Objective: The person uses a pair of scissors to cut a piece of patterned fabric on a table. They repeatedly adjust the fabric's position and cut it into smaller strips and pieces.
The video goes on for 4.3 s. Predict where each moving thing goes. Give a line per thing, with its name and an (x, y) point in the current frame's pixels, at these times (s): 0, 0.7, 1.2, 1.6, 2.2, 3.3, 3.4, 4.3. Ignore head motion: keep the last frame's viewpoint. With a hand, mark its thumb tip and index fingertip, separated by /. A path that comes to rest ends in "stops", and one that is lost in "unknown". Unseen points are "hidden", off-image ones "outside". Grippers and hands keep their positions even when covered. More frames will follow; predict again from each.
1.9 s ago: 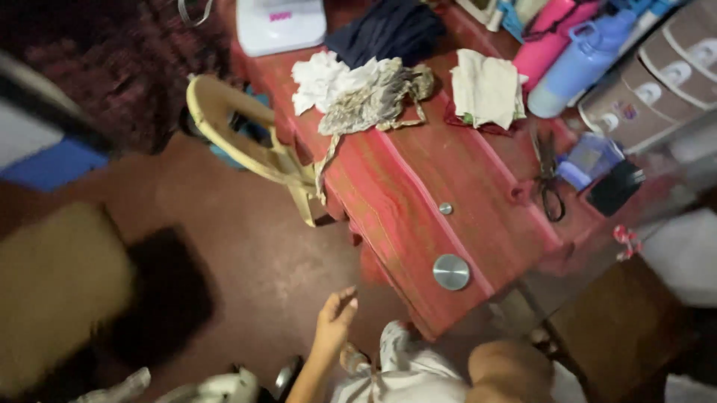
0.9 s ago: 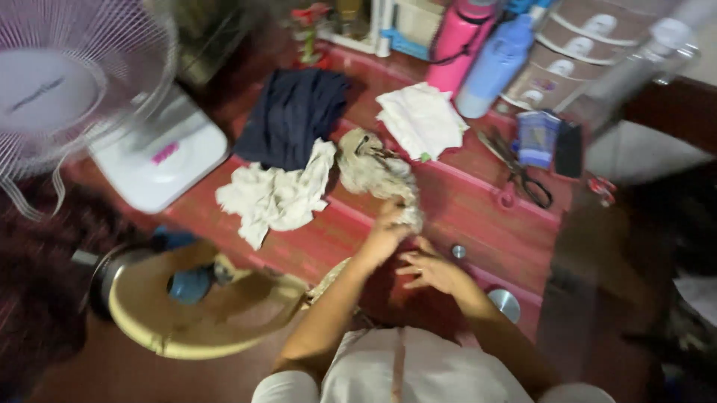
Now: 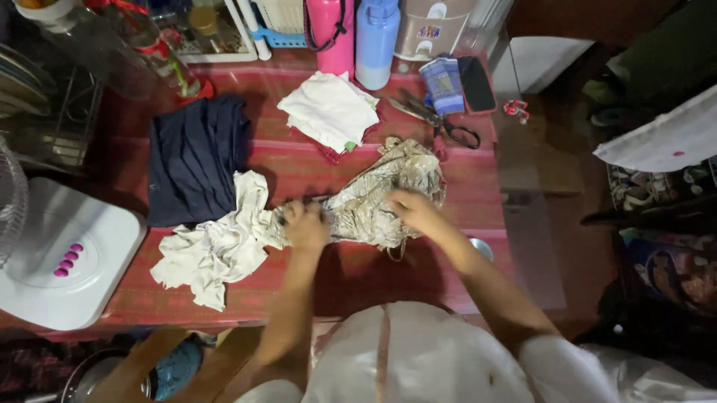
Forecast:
beige patterned fabric: (375, 199) (376, 195) (392, 113) (396, 154) (370, 184) (393, 154) (379, 160) (398, 172)
left hand: (324, 217)/(317, 209) (274, 203)/(275, 195) (203, 119)/(200, 89) (296, 160)/(290, 132) (329, 229)/(327, 226) (325, 127)/(342, 141) (295, 124)/(302, 138) (379, 144)/(394, 183)
right hand: (388, 206)/(387, 204) (480, 153)/(481, 150) (597, 94)/(595, 77) (501, 124)/(501, 102) (428, 248)/(430, 234) (397, 227)/(406, 210) (418, 224)/(426, 212) (427, 144)/(431, 141)

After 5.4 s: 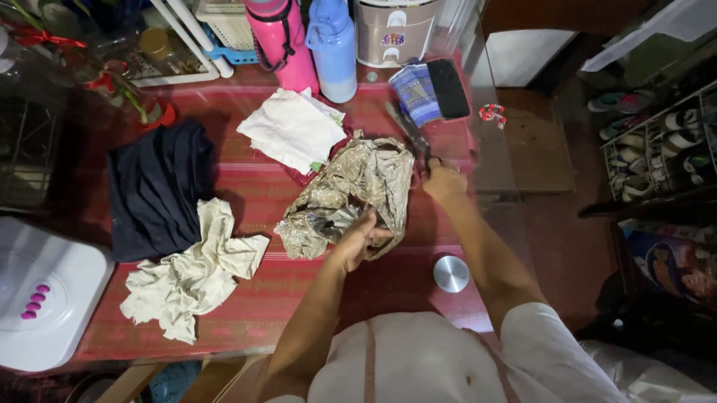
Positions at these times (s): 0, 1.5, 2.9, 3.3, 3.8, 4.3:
beige patterned fabric: (350, 196) (374, 225) (369, 220) (363, 215) (368, 215) (369, 215)
scissors with red and black handles: (417, 141) (468, 247) stops
left hand: (369, 211)/(369, 210) (411, 259)/(407, 266) (423, 257)/(416, 260) (419, 256)/(410, 255) (420, 246)/(418, 250) (434, 256)/(424, 253)
right hand: (420, 173)/(431, 166) (452, 254)/(453, 254) (430, 259)/(436, 243) (433, 241)/(433, 241) (430, 248)/(430, 244) (434, 253)/(434, 240)

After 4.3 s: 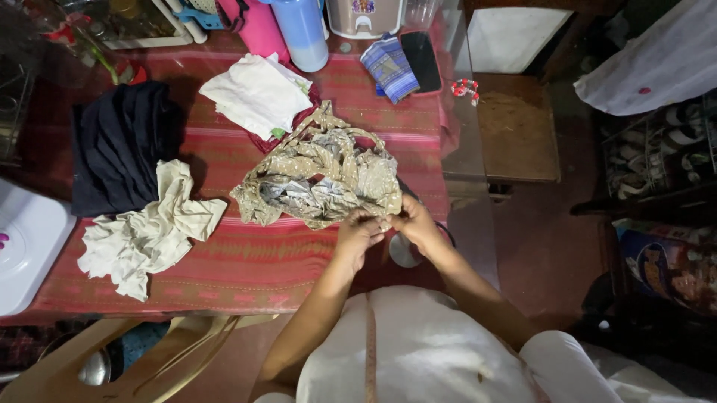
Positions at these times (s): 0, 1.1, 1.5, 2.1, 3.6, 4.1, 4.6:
scissors with red and black handles: (423, 210) (422, 213) (421, 214) (434, 225) (415, 256) stops
left hand: (382, 216)/(374, 214) (375, 212)/(370, 208) (374, 209)/(363, 202) (360, 204)/(346, 189) (374, 217)/(361, 189) (373, 218)/(358, 189) (376, 224)/(354, 206)
right hand: (384, 215)/(386, 202) (388, 203)/(397, 191) (413, 249)/(424, 230) (452, 255)/(456, 245) (408, 285)/(423, 279) (412, 292)/(429, 286) (419, 295)/(434, 289)

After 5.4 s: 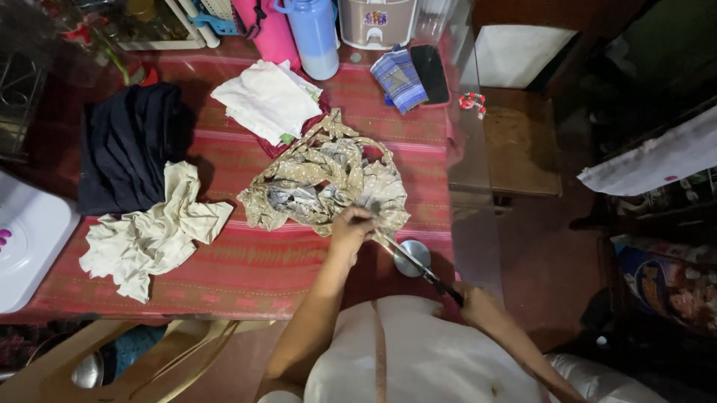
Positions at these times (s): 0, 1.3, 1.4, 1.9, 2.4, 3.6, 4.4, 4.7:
scissors with red and black handles: (423, 270) (423, 277) (421, 276) (424, 267) (425, 275) (409, 262) stops
left hand: (375, 222)/(368, 216) (362, 223)/(342, 179) (361, 224)/(342, 178) (360, 222)/(332, 175) (370, 228)/(335, 174) (385, 236)/(343, 176) (389, 239)/(349, 182) (393, 249)/(354, 190)
right hand: (437, 308)/(452, 306) (442, 313)/(443, 304) (440, 312)/(434, 297) (439, 308)/(442, 283) (443, 314)/(441, 302) (412, 308)/(410, 282) (417, 303)/(426, 299) (411, 298)/(412, 287)

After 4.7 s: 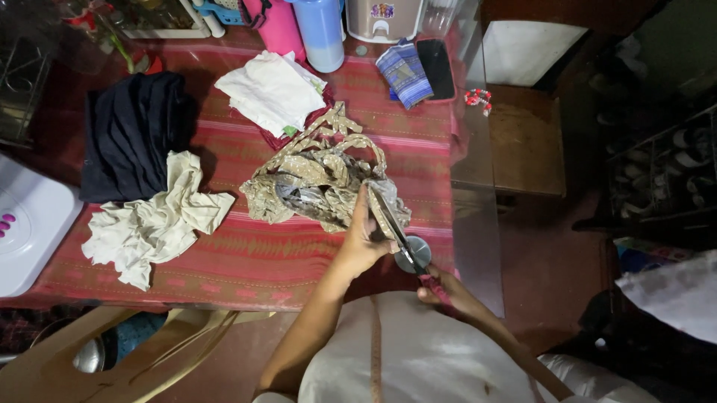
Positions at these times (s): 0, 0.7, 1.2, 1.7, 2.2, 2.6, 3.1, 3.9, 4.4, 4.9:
left hand: (395, 245)/(358, 185) (392, 243)/(351, 192) (351, 190)/(354, 200) (360, 194)/(340, 182) (373, 220)/(348, 184) (380, 229)/(354, 187) (378, 228)/(352, 187) (356, 201)/(340, 189) (365, 215)/(339, 182) (369, 223)/(341, 183)
right hand: (412, 294)/(414, 283) (410, 295)/(421, 290) (418, 296)/(430, 295) (419, 300)/(428, 294) (420, 289)/(419, 280) (411, 291)/(418, 283) (408, 295)/(429, 291) (410, 303)/(429, 298) (413, 301)/(411, 280) (406, 295)/(413, 283)

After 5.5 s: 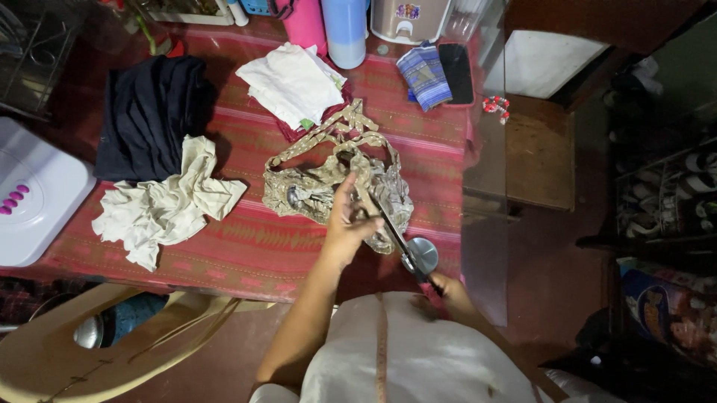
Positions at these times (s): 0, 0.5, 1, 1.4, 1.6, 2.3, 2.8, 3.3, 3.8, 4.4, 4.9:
beige patterned fabric: (339, 176) (340, 176) (341, 179) (340, 179) (340, 179) (341, 179) (343, 182) (342, 183) (342, 183) (344, 186) (340, 193)
scissors with red and black handles: (409, 257) (408, 260) (404, 256) (403, 256) (403, 256) (404, 262) (398, 255) (397, 256) (397, 255) (413, 237) (375, 205)
left hand: (379, 220)/(351, 177) (363, 205)/(341, 172) (375, 221)/(349, 176) (377, 223)/(349, 177) (377, 223)/(349, 176) (352, 214)/(323, 170) (368, 230)/(340, 179) (367, 230)/(336, 178) (366, 230)/(335, 179) (322, 199)/(316, 193) (307, 215)/(300, 216)
right hand: (410, 300)/(422, 293) (414, 303)/(418, 291) (411, 299)/(421, 284) (407, 298)/(423, 290) (402, 299)/(422, 292) (416, 305)/(419, 291) (408, 297)/(406, 277) (396, 296)/(407, 283) (394, 291)/(413, 287) (407, 276)/(425, 277) (387, 233)/(393, 227)

